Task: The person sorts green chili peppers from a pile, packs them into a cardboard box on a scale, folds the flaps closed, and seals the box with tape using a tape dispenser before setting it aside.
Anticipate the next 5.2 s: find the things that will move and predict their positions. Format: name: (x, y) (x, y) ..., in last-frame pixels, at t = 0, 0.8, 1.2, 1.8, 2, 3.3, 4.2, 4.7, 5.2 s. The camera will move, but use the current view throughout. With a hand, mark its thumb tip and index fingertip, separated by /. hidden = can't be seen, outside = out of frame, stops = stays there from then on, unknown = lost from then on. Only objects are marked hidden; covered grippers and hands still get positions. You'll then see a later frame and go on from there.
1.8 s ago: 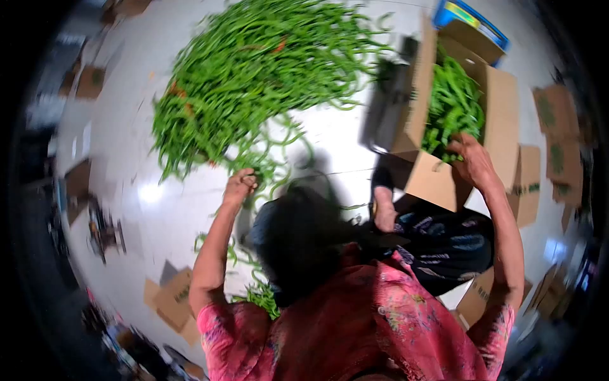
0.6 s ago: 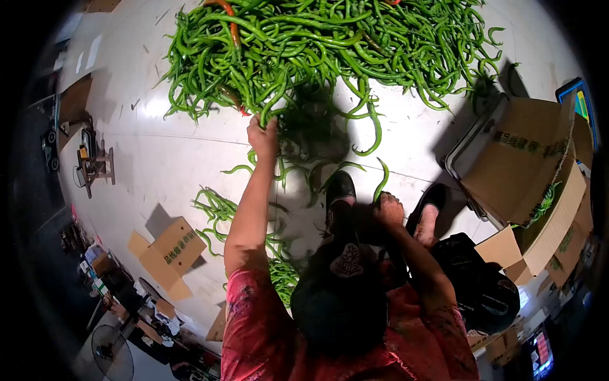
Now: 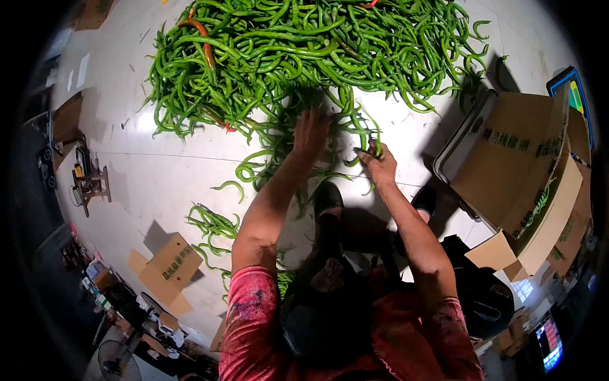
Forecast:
large bunch of green chilies: (367, 145) (372, 136) (390, 155) (372, 180) (374, 182) (387, 191) (383, 190) (389, 184) (401, 190)
few long green chilies: hidden hidden hidden hidden hidden (287, 137) (310, 142) (366, 177) hidden
left hand: (326, 127)/(324, 117) (360, 140)/(353, 131) (371, 185)/(372, 161) (299, 168)/(292, 154) (321, 169)/(315, 157) (270, 134)/(273, 120) (305, 158)/(300, 150) (371, 198)/(372, 178) (302, 197)/(295, 180)
right hand: (362, 153)/(369, 147) (372, 139)/(363, 137) (378, 149)/(374, 150) (362, 178)/(358, 177) (364, 175)/(359, 174) (379, 194)/(378, 192) (373, 193)/(374, 188) (376, 188)/(382, 176) (394, 193)/(396, 187)

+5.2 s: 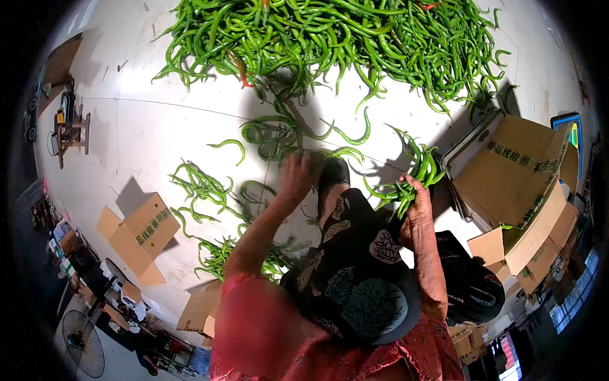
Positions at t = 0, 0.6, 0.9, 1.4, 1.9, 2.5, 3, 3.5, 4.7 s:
large bunch of green chilies: (414, 176) (422, 181) (423, 184) (426, 187) (428, 188) (428, 190) (428, 189) (458, 200) hidden
left hand: (312, 168)/(309, 149) (284, 123)/(286, 111) (304, 108)/(305, 95) (315, 116)/(316, 107) (336, 116)/(340, 107) (392, 121)/(394, 109) (353, 157)/(358, 141) (445, 170)/(440, 144) (530, 210)/(528, 200)
right hand: (408, 178)/(409, 174) (418, 182)/(418, 179) (420, 184)/(417, 182) (422, 187)/(421, 184) (424, 187)/(421, 185) (425, 190)/(422, 187) (423, 190)/(422, 186) (453, 212)/(459, 177) (487, 251)/(494, 241)

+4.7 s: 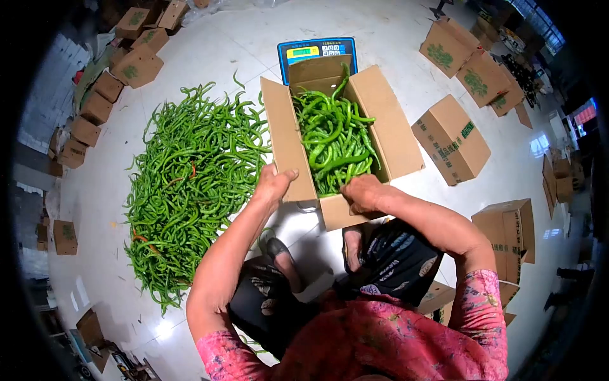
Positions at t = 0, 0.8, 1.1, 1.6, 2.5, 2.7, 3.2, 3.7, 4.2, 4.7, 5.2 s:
small handful of green chilies: hidden hidden hidden hidden (186, 225) (176, 214) (156, 207) (175, 215) (204, 229) (217, 142) hidden
left hand: (297, 171)/(297, 166) (267, 144)/(267, 142) (258, 141)/(263, 141) (245, 221)/(242, 215) (185, 239)/(182, 227) (170, 224)/(167, 224) (166, 212)/(162, 215) (187, 217)/(180, 221) (199, 229)/(197, 230) (219, 150)/(226, 144) (234, 177)/(235, 174)
right hand: (354, 211)/(351, 198) (346, 238)/(334, 230) (345, 228)/(333, 219) (356, 231)/(340, 216) (321, 221)/(314, 210) (317, 220)/(310, 210) (325, 214)/(323, 209) (323, 214)/(322, 208) (326, 215)/(322, 208) (348, 209)/(341, 201) (362, 203)/(352, 193)

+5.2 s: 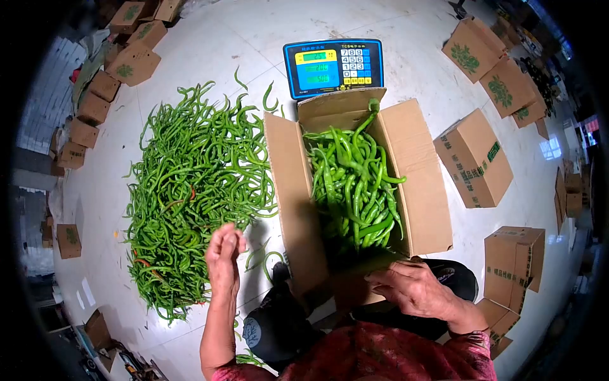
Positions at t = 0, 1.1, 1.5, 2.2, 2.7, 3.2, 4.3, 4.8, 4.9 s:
open cardboard box of chilies: (355, 190) (355, 190) (355, 190) (355, 190) (355, 190) (327, 206) (345, 209) (346, 217) (345, 219)
left hand: (232, 234)/(234, 227) (262, 318)/(268, 319) (267, 338)/(272, 339) (266, 338)/(271, 337) (237, 285)/(234, 261) (270, 232)/(271, 224) (286, 235)/(286, 219) (288, 240)/(288, 229) (285, 241)/(281, 226)
right hand: (382, 291)/(374, 280) (376, 300)/(366, 288) (375, 304)/(363, 287) (370, 273)/(359, 267) (427, 210)/(437, 191) (407, 227)/(403, 221) (415, 229)/(411, 224) (418, 236)/(416, 232) (414, 238)/(412, 236)

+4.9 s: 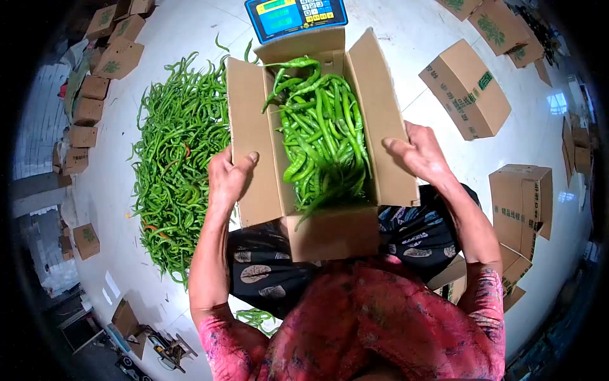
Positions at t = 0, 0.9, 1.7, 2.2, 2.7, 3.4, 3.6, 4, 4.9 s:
long green chili pepper: hidden (339, 195) (339, 195) (339, 195) (339, 195) (347, 184) (346, 191) (343, 207) (333, 179)
left hand: (254, 156)/(252, 145) (311, 62)/(316, 45) (295, 85)/(290, 82) (284, 80)/(282, 62) (295, 107)/(296, 98) (325, 202)/(320, 188) (324, 208)/(319, 193) (305, 200)/(310, 187) (351, 142)/(345, 133)
right hand: (388, 145)/(388, 145) (397, 141)/(399, 126) (392, 143)/(398, 136) (395, 148)/(398, 133) (403, 140)/(409, 133) (387, 165)/(385, 157) (381, 158)/(380, 153) (348, 170)/(354, 164) (356, 201)/(353, 199)

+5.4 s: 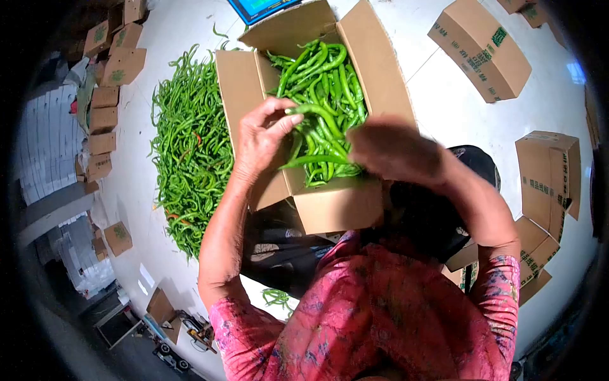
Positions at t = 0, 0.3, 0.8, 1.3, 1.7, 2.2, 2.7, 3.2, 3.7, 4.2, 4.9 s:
curved green chili pepper: (317, 112) (318, 120) (304, 130) (304, 130) hidden hidden hidden hidden hidden hidden hidden
long green chili pepper: (316, 160) (316, 160) (316, 160) (316, 160) (333, 175) (316, 166) (332, 150) (320, 143) hidden hidden hidden
left hand: (299, 119)/(297, 111) (304, 127)/(301, 120) (316, 168)/(308, 151) (316, 179)/(313, 153) (300, 188)/(313, 165) (275, 159)/(274, 148) (323, 124)/(313, 114) (291, 88)/(276, 71) (333, 90)/(309, 69) (291, 82)/(278, 70) (310, 120)/(297, 100)
right hand: (361, 155)/(364, 149) (336, 139)/(336, 124) (342, 172)/(350, 168) (348, 171)/(348, 166) (364, 141)/(362, 138) (350, 138)/(351, 132) (351, 166)/(346, 145) (348, 166)/(344, 152) (351, 172)/(356, 168) (353, 166)/(356, 162) (355, 145)/(348, 143)

